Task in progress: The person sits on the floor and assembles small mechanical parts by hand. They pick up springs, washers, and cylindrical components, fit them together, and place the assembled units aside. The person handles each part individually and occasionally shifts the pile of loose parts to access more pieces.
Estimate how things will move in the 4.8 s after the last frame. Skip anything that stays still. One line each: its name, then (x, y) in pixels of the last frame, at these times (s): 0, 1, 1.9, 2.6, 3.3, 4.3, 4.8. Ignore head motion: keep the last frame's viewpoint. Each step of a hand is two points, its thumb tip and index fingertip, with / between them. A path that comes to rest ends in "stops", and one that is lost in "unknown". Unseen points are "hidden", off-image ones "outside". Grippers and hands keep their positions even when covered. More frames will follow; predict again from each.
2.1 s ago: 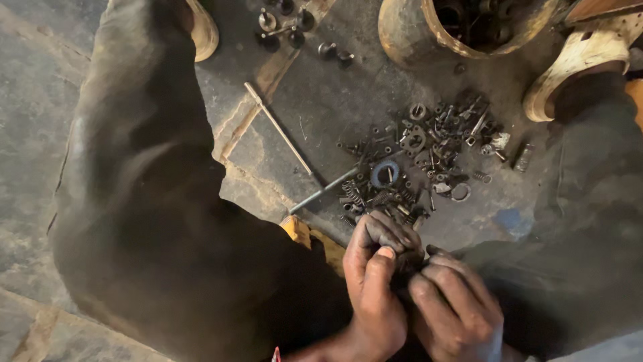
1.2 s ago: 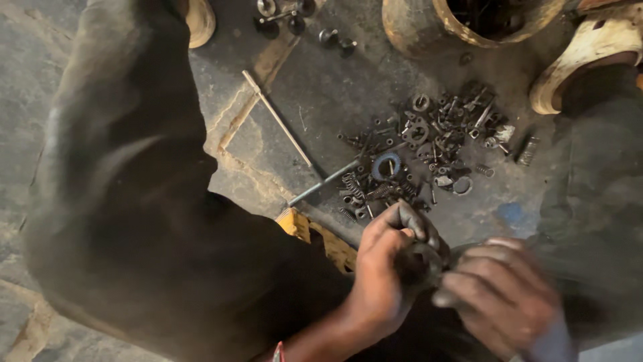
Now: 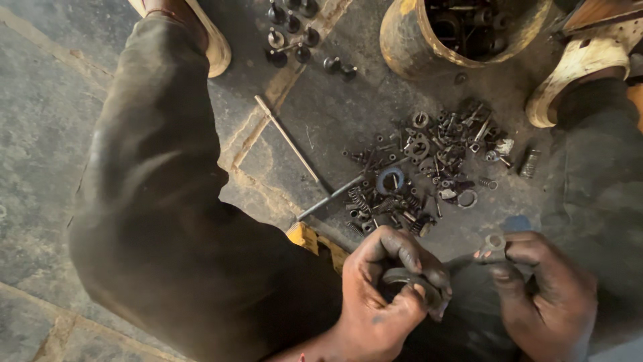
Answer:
dark steel ring: (412, 287) (426, 282) (413, 259) (409, 257) (394, 257) (389, 266) (381, 266)
small flat metal piece: (490, 249) (462, 273) hidden hidden (438, 261) (511, 279) (458, 308)
left hand: (417, 282)/(413, 267) (440, 276)/(428, 270) (389, 248)/(406, 237) (389, 261)/(373, 227) (368, 223)/(389, 229) (300, 225)/(396, 259) (300, 248)/(404, 261)
right hand: (492, 260)/(498, 258) (466, 306)/(463, 286) (443, 284)/(431, 264) (430, 277)/(425, 258) (438, 271)/(444, 264) (514, 287)/(502, 247) (465, 317)/(464, 281)

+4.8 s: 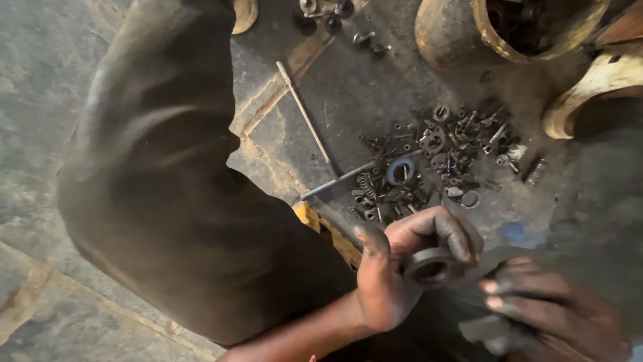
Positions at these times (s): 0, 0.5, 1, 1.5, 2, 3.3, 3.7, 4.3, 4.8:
dark steel ring: (432, 267) (428, 249) (422, 242) (417, 242) (426, 256) (433, 214) (388, 176) hidden hidden
small flat metal piece: (484, 328) (463, 274) (440, 261) (434, 251) hidden hidden hidden hidden hidden
left hand: (352, 230)/(452, 268) (360, 197)/(445, 226) (377, 191)/(435, 221) (374, 196)/(426, 223) (393, 206)/(437, 227) (438, 224)/(439, 197) (389, 189)/(379, 155) (390, 183)/(388, 155) (390, 186)/(391, 159)
right hand: (489, 339)/(499, 303) (467, 277)/(480, 261) (453, 263)/(452, 247) (447, 261)/(439, 248) (465, 267)/(462, 258) (441, 237)/(456, 198) (545, 122)/(587, 92) (418, 193)/(415, 170) (466, 167)/(477, 152)

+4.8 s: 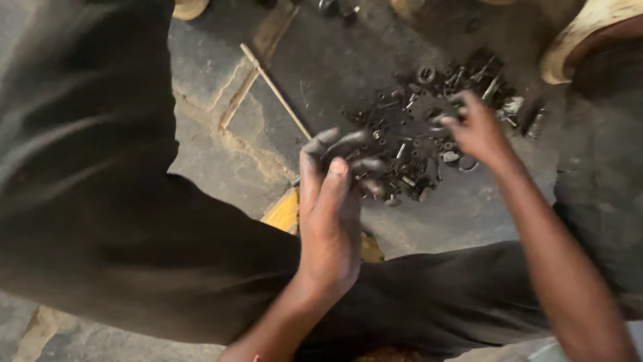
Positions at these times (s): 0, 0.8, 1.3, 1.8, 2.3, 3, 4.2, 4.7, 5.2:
toothed steel gear: hidden outside outside (391, 90) (301, 47) (319, 96) hidden hidden hidden
flat metal plate with holes: hidden hidden hidden hidden hidden hidden hidden (417, 110) (503, 189)
left hand: (338, 163)/(340, 134) (456, 257)/(448, 237) (446, 231)/(441, 213) (313, 153)/(298, 109) (268, 147)/(259, 109) (281, 158)/(277, 118) (354, 142)/(355, 103) (364, 142)/(370, 119) (436, 187)/(440, 169)
right hand: (444, 125)/(454, 106) (490, 217)/(493, 197) (484, 221)/(493, 197) (372, 100)/(377, 90) (370, 92)/(378, 74) (321, 116)/(333, 95) (408, 121)/(448, 87) (418, 121)/(424, 104) (507, 209)/(502, 174)

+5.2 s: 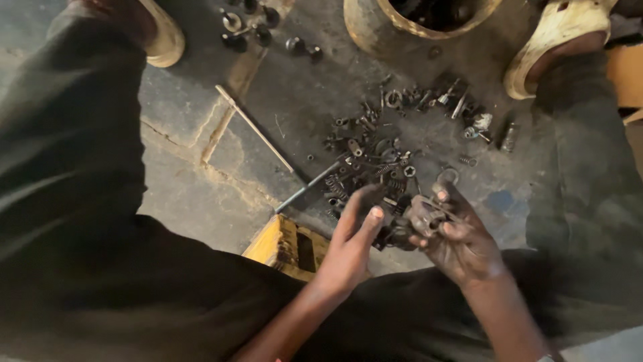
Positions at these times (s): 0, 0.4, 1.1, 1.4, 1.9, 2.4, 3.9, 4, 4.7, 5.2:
flat metal plate with holes: (438, 208) (462, 204) (446, 184) (427, 197) (426, 229) (433, 241) (594, 184) outside hidden hidden
bunch of metal levers: (394, 231) (401, 227) (397, 235) (390, 241) (373, 245) (378, 253) hidden hidden hidden hidden
left hand: (379, 212)/(386, 192) (390, 225)/(398, 225) (396, 232)/(396, 240) (410, 252)/(401, 225) (398, 243)/(400, 238) (399, 263)/(401, 253) unknown
right hand: (442, 227)/(437, 194) (466, 220)/(452, 189) (450, 211)/(436, 199) (434, 225)/(418, 211) (430, 249)/(420, 234) (448, 248)/(441, 240) (599, 204)/(640, 147) outside unknown

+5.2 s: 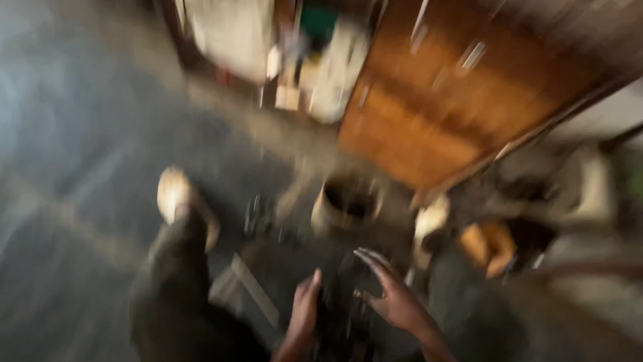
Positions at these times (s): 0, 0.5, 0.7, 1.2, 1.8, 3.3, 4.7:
coiled wire torsion springs: hidden (366, 252) (365, 245) (373, 262) (383, 260) (378, 267) hidden
left hand: (314, 271)/(317, 292) (333, 230)/(342, 222) (338, 235)/(343, 219) (345, 253)/(347, 241) (345, 254)/(349, 242) (341, 251)/(343, 238) (332, 248)/(328, 239)
right hand: (363, 291)/(365, 255) (356, 261)/(359, 240) (354, 253)/(363, 236) (364, 264)/(372, 256) (379, 261)/(383, 260) (393, 273)/(402, 259) (366, 265)/(364, 270)

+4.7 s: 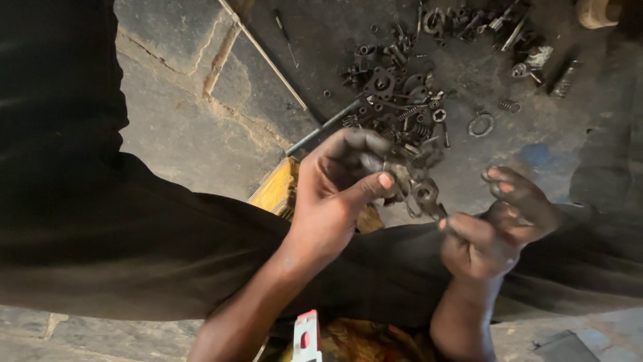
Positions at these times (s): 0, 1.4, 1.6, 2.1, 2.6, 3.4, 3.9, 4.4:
bunch of metal levers: (412, 183) (408, 179) (413, 182) (370, 143) (404, 169) (362, 134) (383, 81) (383, 81)
coiled wire torsion springs: hidden hidden (497, 199) (448, 204) (456, 202) (437, 199) (433, 211) (421, 211)
left hand: (392, 178)/(385, 151) (400, 187)/(405, 171) (413, 191)/(428, 176) (378, 159)/(390, 146) (406, 173)/(419, 176) (366, 152)/(357, 142) (418, 214)/(435, 187) (408, 207)/(417, 197)
right hand: (453, 206)/(450, 222) (478, 198)/(484, 201) (529, 209)/(540, 200) (523, 190)/(521, 185) (533, 199)/(527, 186) (438, 213)/(463, 202) (432, 217)/(452, 214) (496, 207)/(500, 208)

